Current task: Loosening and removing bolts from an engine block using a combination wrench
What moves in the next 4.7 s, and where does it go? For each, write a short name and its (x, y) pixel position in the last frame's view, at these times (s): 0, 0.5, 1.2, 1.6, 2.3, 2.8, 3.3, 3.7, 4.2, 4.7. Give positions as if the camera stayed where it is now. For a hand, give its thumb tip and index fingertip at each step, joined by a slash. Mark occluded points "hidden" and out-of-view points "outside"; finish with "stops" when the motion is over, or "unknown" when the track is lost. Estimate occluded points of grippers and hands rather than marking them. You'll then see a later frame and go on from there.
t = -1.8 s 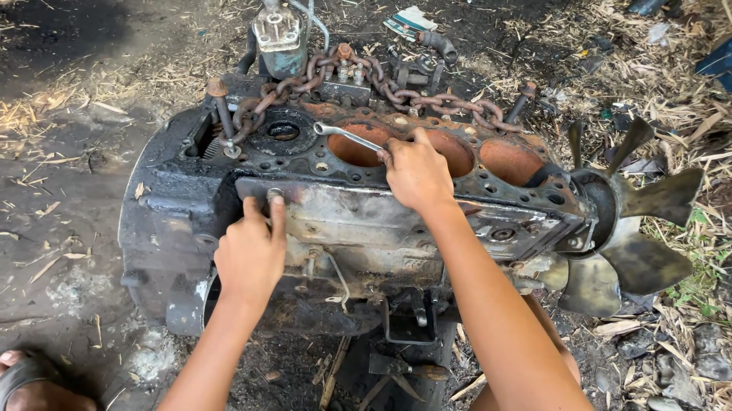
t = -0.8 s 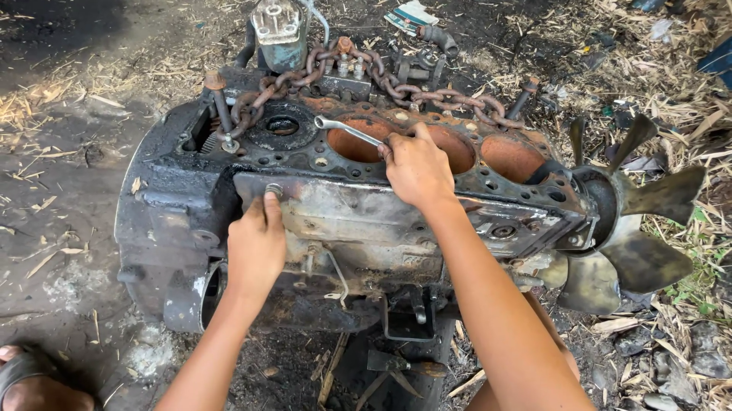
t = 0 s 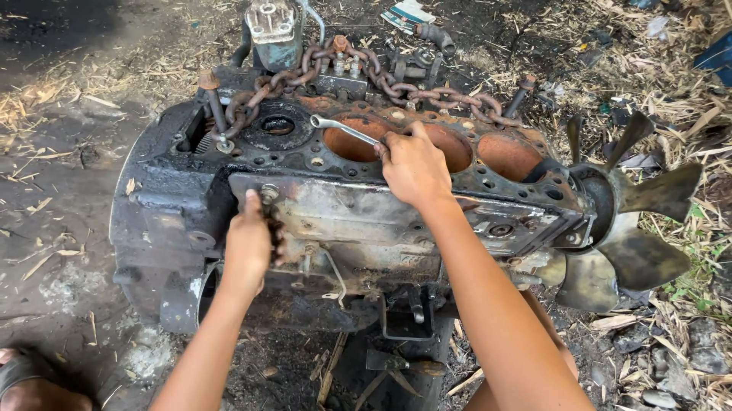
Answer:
silver ring wrench: (365, 138) (365, 138) (363, 139) (361, 139) (362, 140) (360, 139) (362, 140) (358, 140) (425, 159) (601, 199)
short bolt with washer: (269, 195) (268, 212) (232, 207) hidden hidden hidden (203, 154) (202, 157) (203, 167) (203, 167)
left hand: (258, 193)/(272, 221) (257, 201)/(275, 224) (240, 214)/(252, 212) (214, 165)/(234, 191) (195, 175)/(169, 159) (216, 174)/(186, 161) (188, 167)/(180, 161) (187, 174)/(180, 160) (255, 244)/(254, 232) (433, 214)/(434, 203)
right hand: (379, 147)/(385, 149) (380, 148)/(385, 150) (380, 149)/(384, 150) (379, 148)/(382, 150) (379, 148)/(387, 148) (378, 149)/(385, 149) (377, 149)/(386, 150) (376, 149)/(384, 151) (438, 186)/(436, 180) (585, 226)/(572, 214)

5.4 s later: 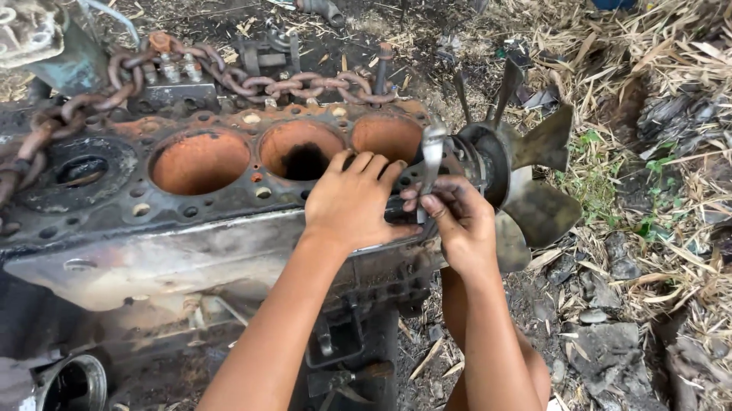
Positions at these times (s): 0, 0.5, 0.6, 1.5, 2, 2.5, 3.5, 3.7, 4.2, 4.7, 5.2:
silver ring wrench: (429, 177) (404, 180) (393, 173) (369, 191) (367, 189) (351, 191) (424, 192) (424, 207) (383, 227) (382, 227) (397, 200)
left hand: (413, 232)/(399, 165) (417, 222)/(382, 175) (421, 228)/(384, 180) (421, 226)/(385, 181) (422, 222)/(359, 156) (382, 209)/(356, 171) (414, 242)/(367, 168) (413, 244)/(366, 168) (398, 222)/(366, 168) (412, 229)/(369, 168) (416, 216)/(369, 174)
right hand: (418, 199)/(419, 187) (406, 198)/(400, 188) (397, 193)/(391, 184) (386, 200)/(375, 187) (388, 197)/(376, 186) (355, 195)/(348, 183) (424, 190)/(409, 188) (419, 200)/(415, 203) (373, 219)/(363, 213) (499, 180)/(463, 174) (525, 176)/(473, 182)

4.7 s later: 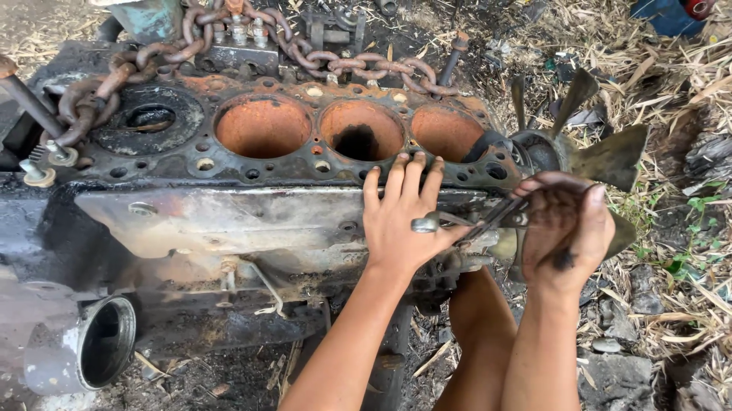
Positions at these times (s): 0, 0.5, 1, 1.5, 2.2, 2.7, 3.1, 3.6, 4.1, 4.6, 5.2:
silver ring wrench: (448, 220) (467, 196) (447, 205) (428, 214) (423, 206) (400, 219) (403, 223) (405, 225) (441, 234) (439, 244) (431, 243)
left hand: (466, 227)/(436, 159) (476, 215)/(435, 165) (442, 197)/(426, 169) (474, 221)/(439, 160) (442, 177)/(431, 148) (467, 206)/(461, 184) (467, 208)/(461, 187) (467, 211)/(461, 186) (466, 215)/(462, 183) (463, 215)/(460, 181) (468, 228)/(455, 190)
right hand: (592, 191)/(547, 180) (620, 191)/(556, 189) (364, 177)/(327, 155) (493, 225)/(463, 242) (468, 214)/(427, 211) (452, 219)/(433, 212) (456, 221)/(445, 223) (429, 224)/(415, 217) (406, 246)/(406, 246) (419, 253)/(414, 250) (416, 252)/(405, 237)

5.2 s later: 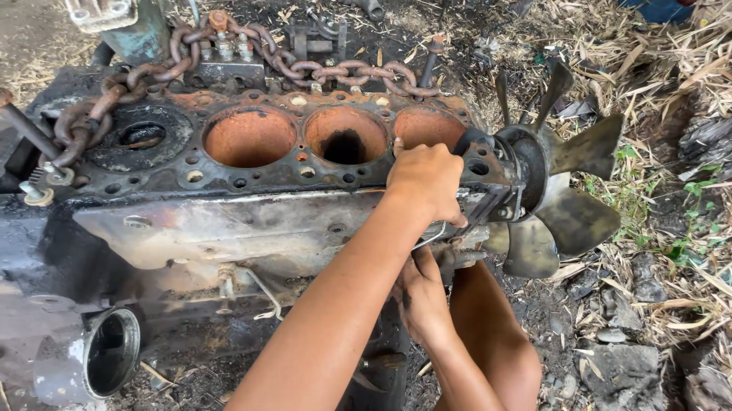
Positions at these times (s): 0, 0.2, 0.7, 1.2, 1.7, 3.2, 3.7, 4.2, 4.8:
silver ring wrench: (420, 243) (420, 241) (394, 241) (387, 242) (428, 242) (424, 266) (432, 254) (505, 235) (461, 239)
left hand: (456, 227)/(441, 190) (457, 225)/(443, 189) (455, 211)/(452, 181) (454, 209)/(451, 180) (453, 211)/(450, 180) (471, 212)/(451, 162) (463, 213)/(450, 160) (446, 229)/(451, 161) (418, 276)/(427, 230)
right hand: (405, 252)/(396, 238) (413, 244)/(400, 239) (417, 223)/(405, 219) (413, 226)/(402, 220) (416, 219)/(408, 243) (463, 238)/(433, 250) (458, 226)/(440, 240) (505, 228)/(509, 241) (462, 208)/(444, 223)

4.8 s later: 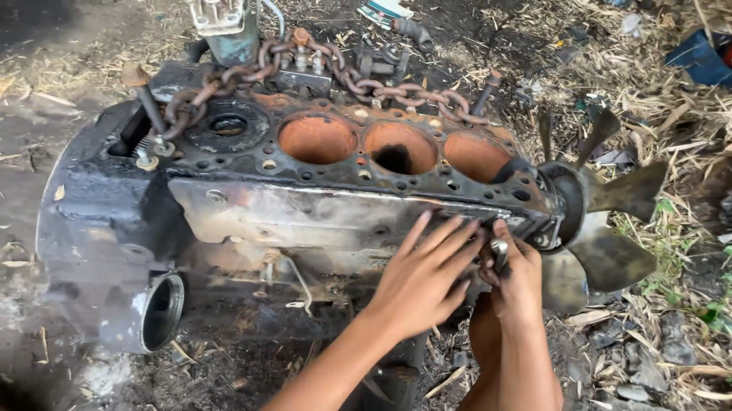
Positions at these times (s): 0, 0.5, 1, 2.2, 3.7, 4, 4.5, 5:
silver ring wrench: (500, 253) (496, 243) (497, 244) (486, 245) (483, 242) (478, 248) (473, 254) (484, 266)
left hand: (459, 280)/(473, 238) (290, 279)/(292, 257) (305, 235)/(300, 247) (304, 167)/(302, 196) (303, 171)/(299, 198) (311, 160)/(307, 189) (313, 167)/(307, 191) (316, 175)/(309, 197)
right hand: (504, 225)/(485, 237) (504, 224)/(503, 236) (499, 221)/(497, 232) (499, 220)/(492, 235) (495, 223)/(497, 233) (493, 225)/(498, 234) (490, 230)/(502, 232) (500, 235)/(515, 231)

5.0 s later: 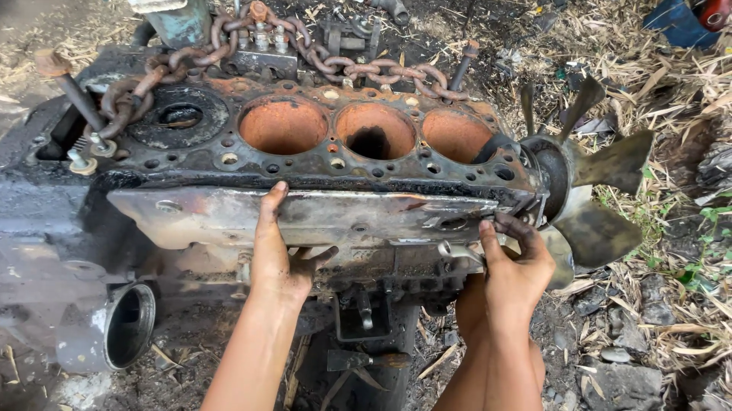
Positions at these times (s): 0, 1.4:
silver ring wrench: (472, 256) (500, 282)
long metal engine side cover: (320, 220) (308, 232)
left hand: (286, 173)/(284, 195) (280, 219)/(294, 218)
right hand: (487, 222)/(503, 217) (501, 249)/(512, 238)

